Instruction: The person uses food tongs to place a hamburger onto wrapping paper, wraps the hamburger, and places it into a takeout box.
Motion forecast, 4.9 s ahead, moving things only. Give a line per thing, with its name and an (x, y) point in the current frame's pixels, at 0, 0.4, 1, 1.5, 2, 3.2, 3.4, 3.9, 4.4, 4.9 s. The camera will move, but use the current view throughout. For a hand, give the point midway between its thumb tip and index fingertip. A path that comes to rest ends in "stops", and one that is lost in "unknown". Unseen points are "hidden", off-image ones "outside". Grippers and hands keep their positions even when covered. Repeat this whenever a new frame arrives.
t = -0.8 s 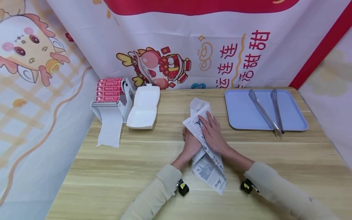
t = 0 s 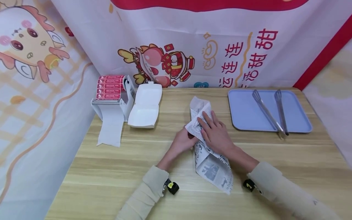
left hand: (196, 129) (195, 130) (196, 141) (196, 137) (191, 136) (199, 126) stops
right hand: (197, 124) (195, 124) (194, 125) (196, 120) (195, 124) (211, 114) (215, 114) (210, 108) (210, 107) (218, 109)

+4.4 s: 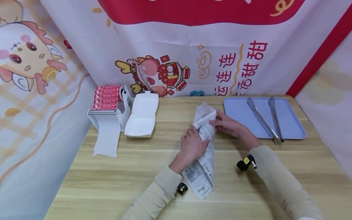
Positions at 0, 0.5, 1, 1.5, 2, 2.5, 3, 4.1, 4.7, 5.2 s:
right hand: (206, 114) (214, 116) (211, 117) (217, 106) (206, 118) (206, 119) (208, 118) (208, 119) (210, 101) (203, 118)

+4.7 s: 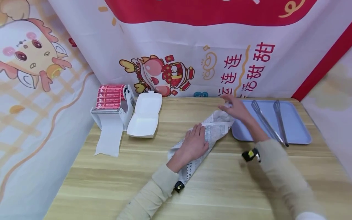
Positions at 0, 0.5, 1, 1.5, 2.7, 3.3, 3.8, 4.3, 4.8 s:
right hand: (214, 103) (206, 119) (207, 117) (205, 107) (210, 118) (208, 121) (213, 112) unknown

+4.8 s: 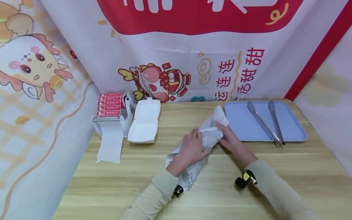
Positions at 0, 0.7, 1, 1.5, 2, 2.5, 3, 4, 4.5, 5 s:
hamburger in newsprint wrapping paper: (199, 147) (199, 146) (198, 146) (195, 148) (190, 150) (191, 151) (194, 151) (198, 159) (199, 159) (201, 161)
left hand: (201, 142) (205, 137) (205, 138) (203, 135) (186, 138) (190, 137) (195, 141) (201, 144) stops
right hand: (211, 120) (218, 115) (216, 117) (196, 131) (191, 138) (190, 144) (198, 131) (205, 141) (206, 138) (209, 132)

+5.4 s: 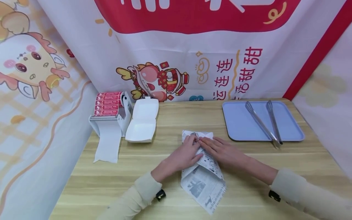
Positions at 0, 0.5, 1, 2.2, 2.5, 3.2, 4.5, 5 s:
hamburger in newsprint wrapping paper: (201, 161) (201, 161) (201, 161) (201, 158) (201, 158) (201, 160) (203, 147) (202, 148)
left hand: (199, 147) (186, 162) (189, 168) (193, 160) (192, 158) (186, 161) (178, 152) (185, 149)
right hand: (204, 148) (204, 157) (202, 160) (203, 158) (204, 157) (205, 165) (218, 156) (216, 150)

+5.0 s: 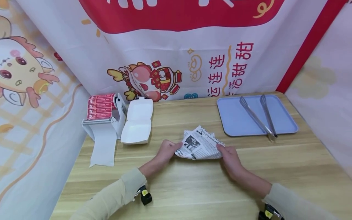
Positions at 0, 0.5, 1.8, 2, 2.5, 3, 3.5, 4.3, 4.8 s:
hamburger in newsprint wrapping paper: (199, 145) (198, 144) (196, 146) (196, 146) (196, 145) (191, 145) (189, 144) (187, 142) (189, 141)
left hand: (181, 148) (180, 151) (201, 137) (202, 138) (201, 142) (190, 141) (190, 143) (181, 141) (187, 147)
right hand: (212, 147) (212, 147) (207, 158) (209, 159) (204, 137) (196, 140) (194, 142) (186, 140) (188, 140)

